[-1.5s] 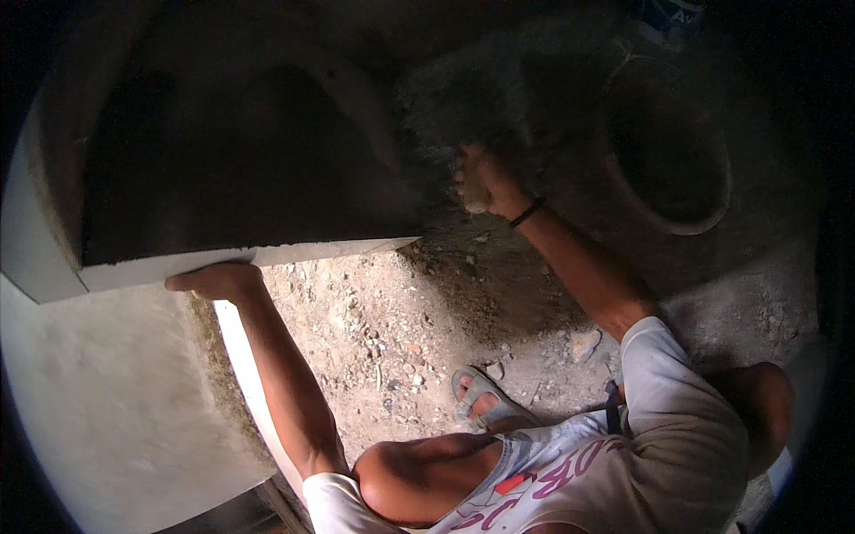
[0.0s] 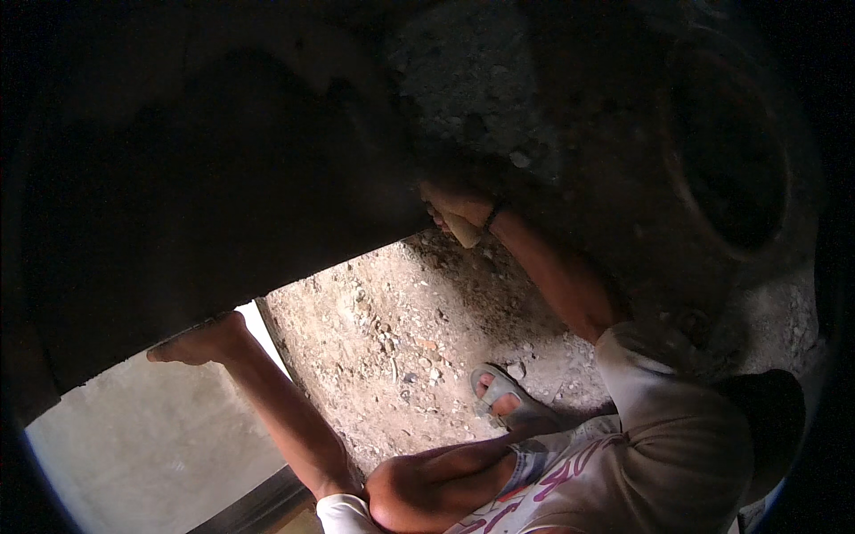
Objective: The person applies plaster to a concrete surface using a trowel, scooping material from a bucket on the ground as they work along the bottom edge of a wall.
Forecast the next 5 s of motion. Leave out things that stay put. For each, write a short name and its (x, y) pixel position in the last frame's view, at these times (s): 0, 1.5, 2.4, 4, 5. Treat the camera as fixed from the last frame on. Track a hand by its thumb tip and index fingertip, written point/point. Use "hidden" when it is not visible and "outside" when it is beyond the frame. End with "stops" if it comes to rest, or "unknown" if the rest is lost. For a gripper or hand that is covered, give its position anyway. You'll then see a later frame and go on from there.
wooden-handled steel trowel: (421, 190) (456, 252) (455, 260) (410, 161) (432, 245)
left hand: (190, 273)/(158, 321) (154, 334)/(154, 308) (155, 308)/(161, 306) (159, 311)/(158, 313) (156, 336)/(152, 311)
right hand: (416, 177)/(424, 199) (456, 243)/(463, 261) (457, 257)/(458, 261) (394, 159)/(386, 147) (432, 243)/(432, 246)

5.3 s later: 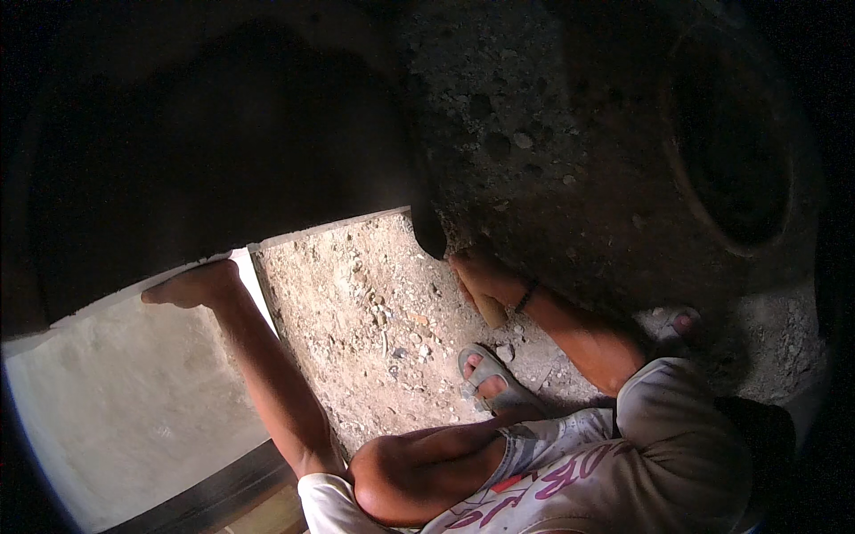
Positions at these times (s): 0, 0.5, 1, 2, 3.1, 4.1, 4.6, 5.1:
wooden-handled steel trowel: (449, 258) (418, 209) (342, 308) (286, 166) (604, 158) (794, 210) (723, 183) (745, 207)
left hand: (151, 258)/(153, 266) (147, 284)/(155, 248) (151, 298)/(160, 248) (158, 285)/(170, 240) (170, 243)/(194, 212) (170, 283)/(177, 232) stops
right hand: (451, 258)/(455, 274) (419, 203)/(420, 221) (354, 317)/(369, 311) (286, 161)/(298, 175) (612, 185)/(604, 165) (795, 233)/(794, 212) (716, 184)/(721, 198) (752, 219)/(739, 220)

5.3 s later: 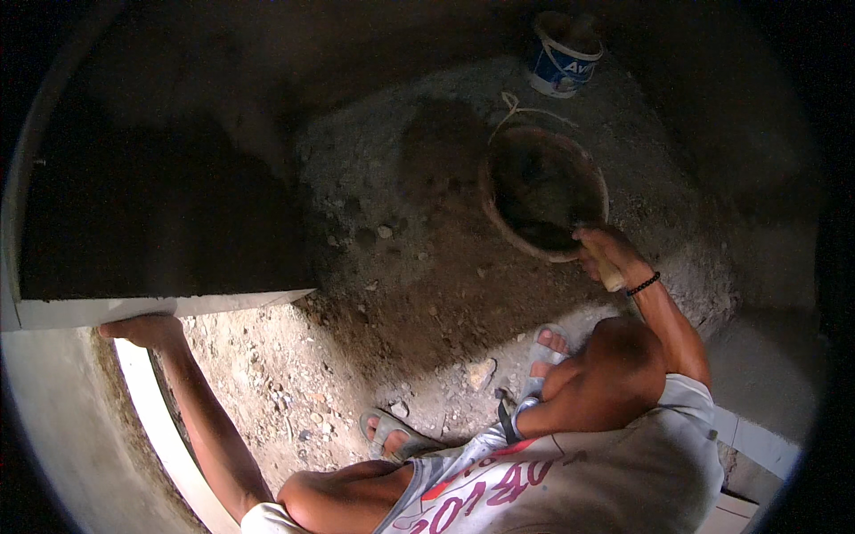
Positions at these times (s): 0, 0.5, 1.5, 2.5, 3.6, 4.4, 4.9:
wooden-handled steel trowel: (577, 228) (583, 230) (310, 126) (259, 135) (183, 213) (173, 132) (212, 152)
right hand: (583, 233)/(576, 237) (588, 235)/(580, 238) (314, 111)/(306, 130) (255, 141)/(255, 141) (181, 219)/(197, 232) (171, 124)/(176, 139) (200, 167)/(213, 169)

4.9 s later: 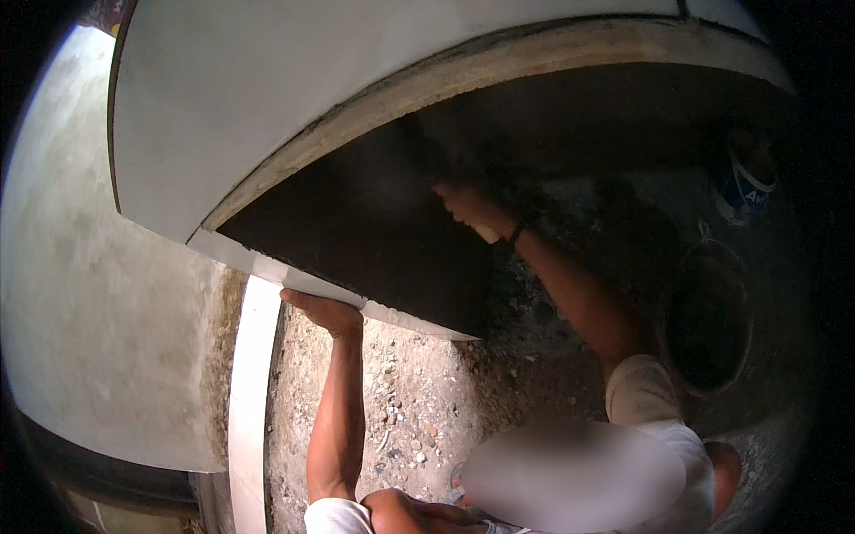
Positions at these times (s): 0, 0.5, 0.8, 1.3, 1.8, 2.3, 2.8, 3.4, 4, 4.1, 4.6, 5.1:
wooden-handled steel trowel: (441, 184) (468, 219) (394, 228) (472, 267) (429, 353) (520, 274) (500, 278) (531, 333) (491, 357) (496, 374) (450, 336) (318, 305)
right hand: (427, 194)/(436, 200) (469, 209)/(464, 228) (394, 231)/(397, 249) (474, 260)/(472, 276) (435, 358)/(437, 373) (526, 270)/(519, 283) (497, 272)/(499, 284) (529, 330)/(526, 345) (487, 357)/(488, 369) (498, 372)/(500, 383) (448, 330)/(448, 347) (316, 310)/(325, 322)

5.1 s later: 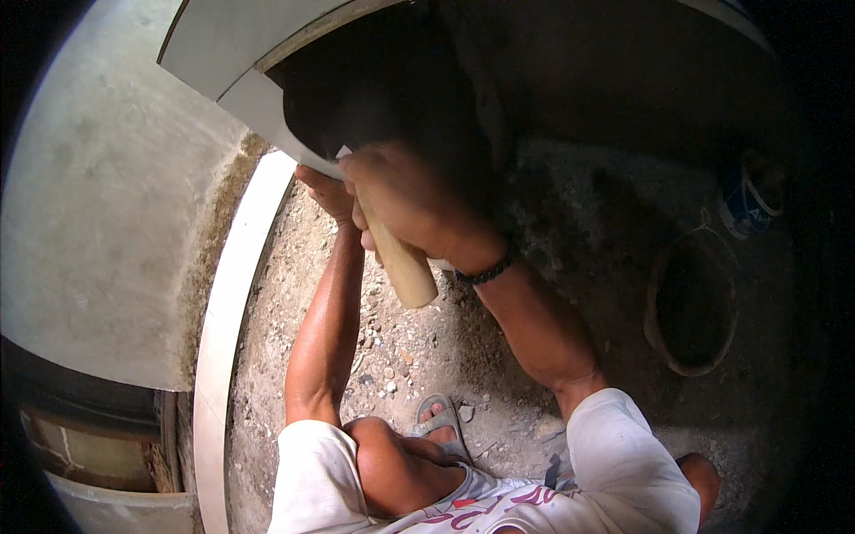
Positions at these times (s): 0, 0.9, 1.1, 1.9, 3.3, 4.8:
wooden-handled steel trowel: (350, 167) (369, 131) (352, 157) (537, 249) (696, 342) (714, 343)
left hand: (300, 175)/(327, 149) (293, 178)/(313, 149) (289, 178)/(308, 151) (300, 171)/(317, 147) (293, 176)/(313, 156) (289, 179)/(312, 161)
right hand: (349, 168)/(350, 188) (384, 99)/(379, 124) (350, 148)/(359, 158) (530, 269)/(529, 256) (695, 349)/(696, 365) (720, 351)/(705, 343)

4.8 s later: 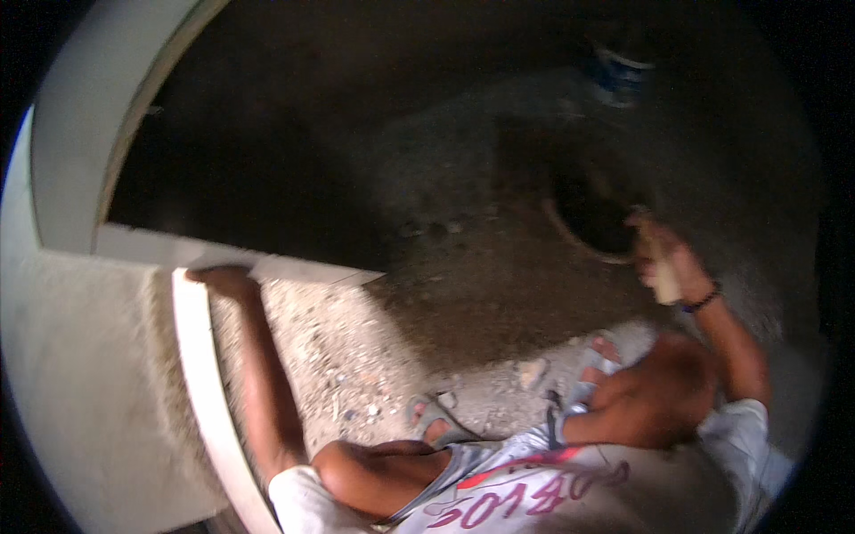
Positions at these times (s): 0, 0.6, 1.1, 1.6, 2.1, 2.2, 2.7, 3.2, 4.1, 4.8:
wooden-handled steel trowel: (639, 218) (396, 106) (382, 74) (333, 101) (226, 91) (218, 96) (202, 154) (269, 198) (225, 124) (297, 222)
left hand: (183, 281)/(197, 254) (161, 272)/(173, 245) (166, 277)/(179, 244) (164, 279)/(173, 245) (170, 270)/(182, 243) (167, 273)/(178, 245) (166, 272)/(181, 243) (175, 258)/(181, 257) (167, 276)/(184, 249) (168, 273)/(183, 249)
right hand: (648, 222)/(629, 222) (408, 95)/(390, 103) (341, 76)/(365, 54) (322, 104)/(312, 106) (229, 74)/(222, 94) (216, 84)/(213, 104) (192, 144)/(201, 169) (258, 203)/(261, 193) (217, 121)/(224, 139) (297, 226)/(302, 232)

